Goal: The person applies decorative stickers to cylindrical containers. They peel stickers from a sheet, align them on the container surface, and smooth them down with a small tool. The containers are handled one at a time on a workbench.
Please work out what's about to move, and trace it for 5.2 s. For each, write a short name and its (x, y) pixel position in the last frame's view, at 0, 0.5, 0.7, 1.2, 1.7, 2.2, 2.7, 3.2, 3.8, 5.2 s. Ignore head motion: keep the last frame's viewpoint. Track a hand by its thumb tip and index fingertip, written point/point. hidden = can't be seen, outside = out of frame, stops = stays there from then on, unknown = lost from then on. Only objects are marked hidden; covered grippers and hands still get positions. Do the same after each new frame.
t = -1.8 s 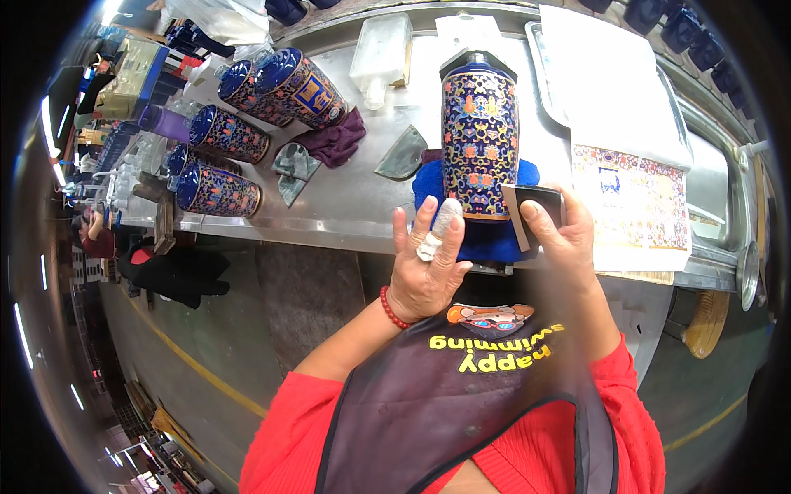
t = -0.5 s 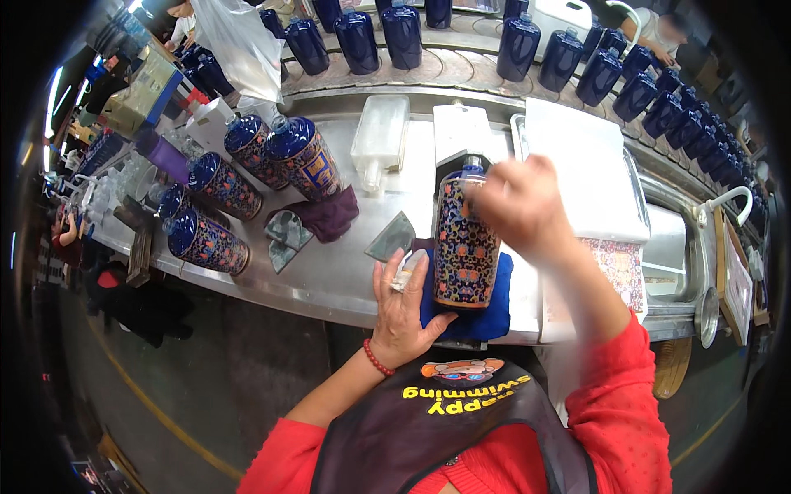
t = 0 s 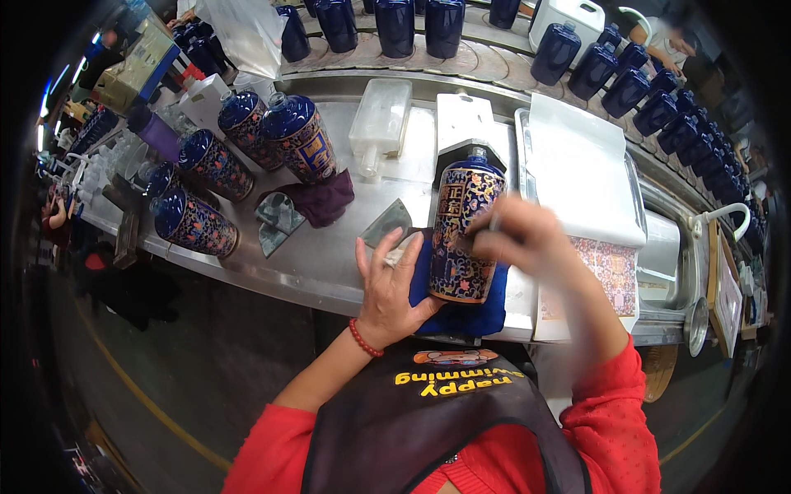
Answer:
black squeegee card: (473, 235) (456, 298) (513, 195) (477, 207) (478, 227) (501, 188) (492, 199) (481, 297) (494, 278) (510, 284)
right hand: (480, 248)/(478, 229) (484, 283)/(472, 276) (506, 218)/(501, 201) (482, 229)/(477, 216) (488, 252)/(485, 244) (488, 235)/(485, 222) (485, 245)/(478, 231) (483, 279)/(477, 267) (490, 277)/(485, 265) (502, 282)/(506, 274)

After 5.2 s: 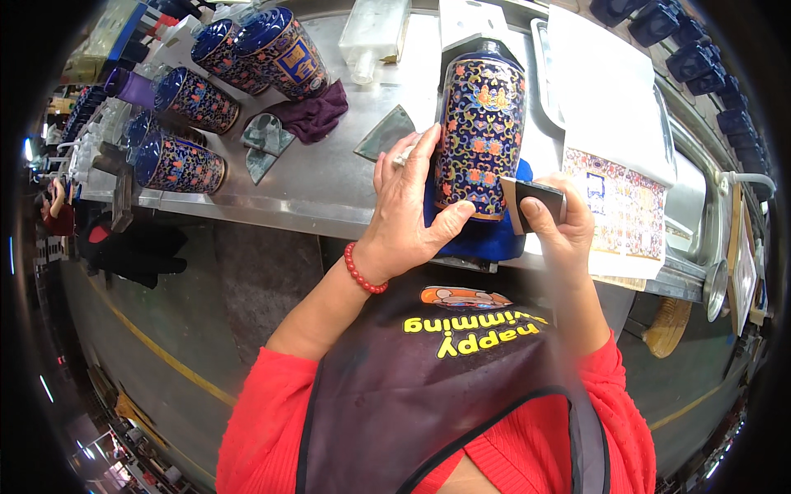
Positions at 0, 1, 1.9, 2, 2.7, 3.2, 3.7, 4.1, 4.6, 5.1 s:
black squeegee card: (533, 204) hidden (539, 203) (543, 206) (525, 195) (485, 230) (533, 142) (494, 181) (531, 93) (495, 222)

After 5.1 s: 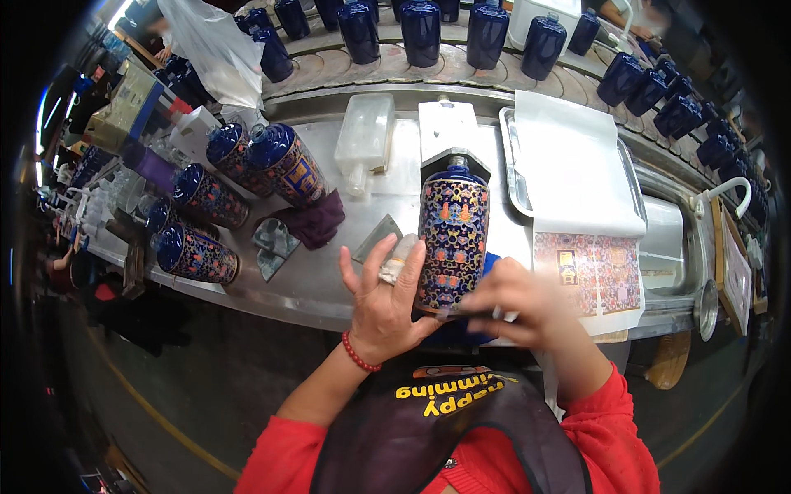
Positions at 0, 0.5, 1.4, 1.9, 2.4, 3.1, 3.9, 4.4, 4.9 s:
blue bottle with ornate decal: (452, 238) (453, 240) (465, 239) (464, 240) (463, 242) (458, 233) (444, 238) (439, 262) (442, 281)
black squeegee card: (470, 314) (513, 240) (502, 219) (499, 217) (501, 241) (509, 305) hidden hidden hidden
left hand: (450, 314)/(417, 244) (459, 321)/(414, 241) (480, 258)/(465, 184) (487, 261)/(469, 186) (461, 268)/(443, 182) (470, 348)/(477, 282) (429, 143)/(453, 174) (431, 181)/(444, 183) (428, 205)/(437, 195)
right hand: (481, 300)/(471, 287) (518, 228)/(515, 223) (506, 196)/(500, 190) (504, 196)/(496, 189) (498, 245)/(500, 228) (505, 305)/(506, 291) (465, 321)/(485, 273) (467, 321)/(486, 288) (464, 323)/(469, 278)

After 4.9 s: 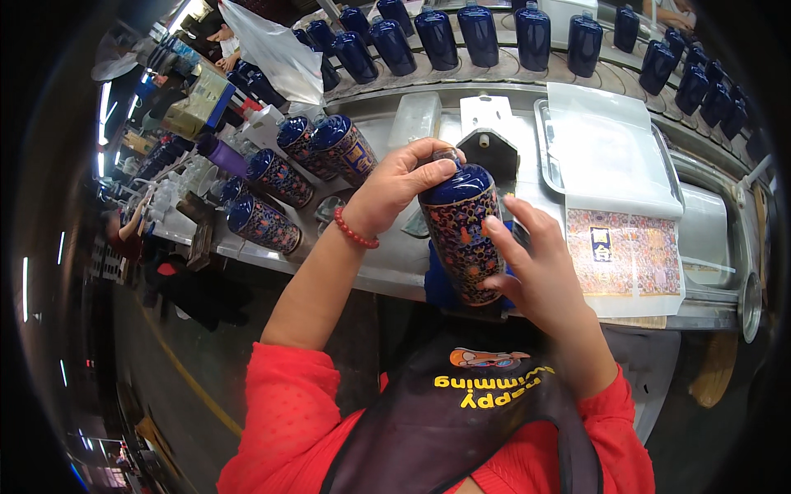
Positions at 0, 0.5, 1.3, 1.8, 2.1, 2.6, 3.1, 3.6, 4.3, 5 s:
black squeegee card: hidden (500, 228) (498, 228) (497, 229) (497, 229) (497, 229) (498, 229) (498, 229) (525, 218) (491, 209)
right hand: (492, 281)/(486, 224) (475, 262)/(457, 211) unknown

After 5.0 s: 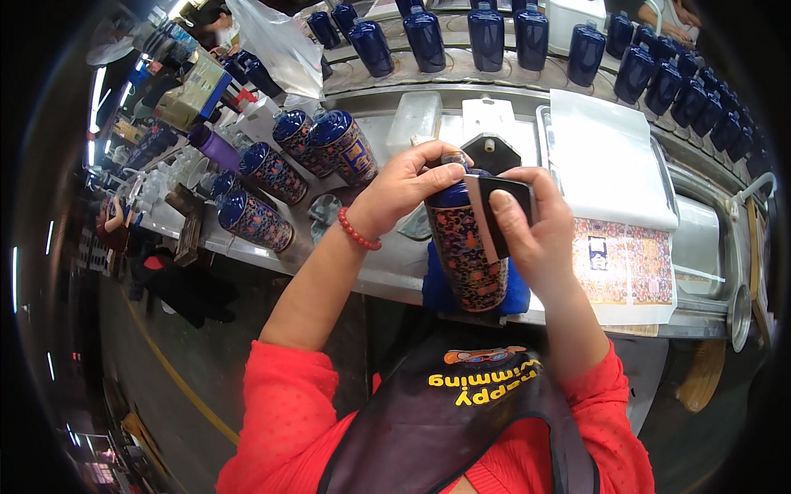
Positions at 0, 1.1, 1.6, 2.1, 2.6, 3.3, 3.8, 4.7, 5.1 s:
blue bottle with ornate decal: (468, 237) (308, 213) (275, 272) (268, 320) (259, 357) (275, 354) (301, 363) (319, 360) (317, 364)
black squeegee card: (498, 216) (471, 286) (388, 323) (390, 356) (373, 381) (360, 371) (378, 369) (396, 361) (389, 355)
left hand: (458, 173)/(470, 161) (268, 179)/(261, 173) (179, 236)/(188, 236) (170, 290)/(187, 276) (175, 325)/(190, 320) (206, 349)/(218, 343) (235, 371)/(244, 365) (252, 366)/(261, 357) (250, 370)/(259, 360)
right hand: (499, 195)/(504, 183) (476, 274)/(453, 247) (379, 329)/(344, 294) (380, 355)/(340, 337) (357, 372)/(326, 364) (338, 352)/(332, 352) (353, 343)/(355, 350) (373, 355)/(377, 357) (375, 362)/(379, 361)

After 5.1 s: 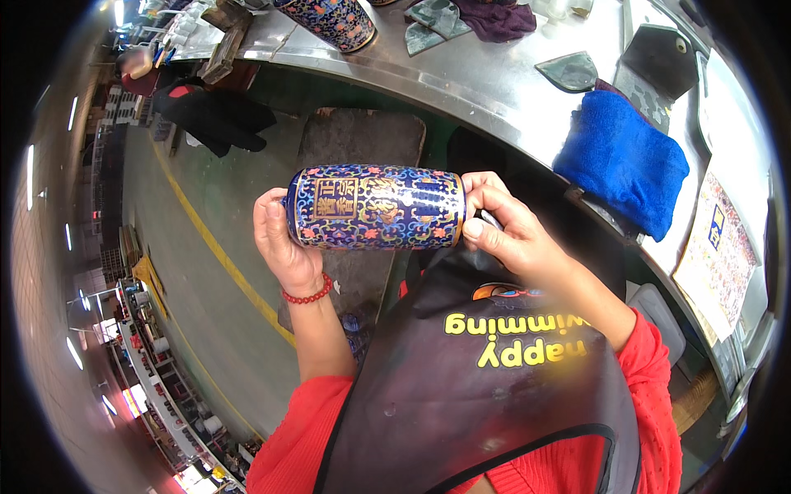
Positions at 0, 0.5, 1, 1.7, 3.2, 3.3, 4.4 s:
blue bottle with ornate decal: (374, 207) (378, 208) (384, 206) (391, 203) (392, 201) (392, 201) (330, 285)
black squeegee card: (487, 222) (490, 223) (491, 222) (491, 221) (489, 234) (489, 233) (480, 180)
left hand: (267, 205)/(285, 191) (272, 203)/(290, 191) (280, 197)/(297, 191) (292, 189)/(310, 189) (304, 191)/(314, 182) (307, 197)/(314, 183) (328, 283)/(324, 287)
right hand: (465, 226)/(467, 227) (465, 228)/(467, 227) (463, 240)/(469, 224) (465, 238)/(475, 219) (470, 189)/(457, 197) (467, 189)/(455, 197) (459, 151)/(459, 159)

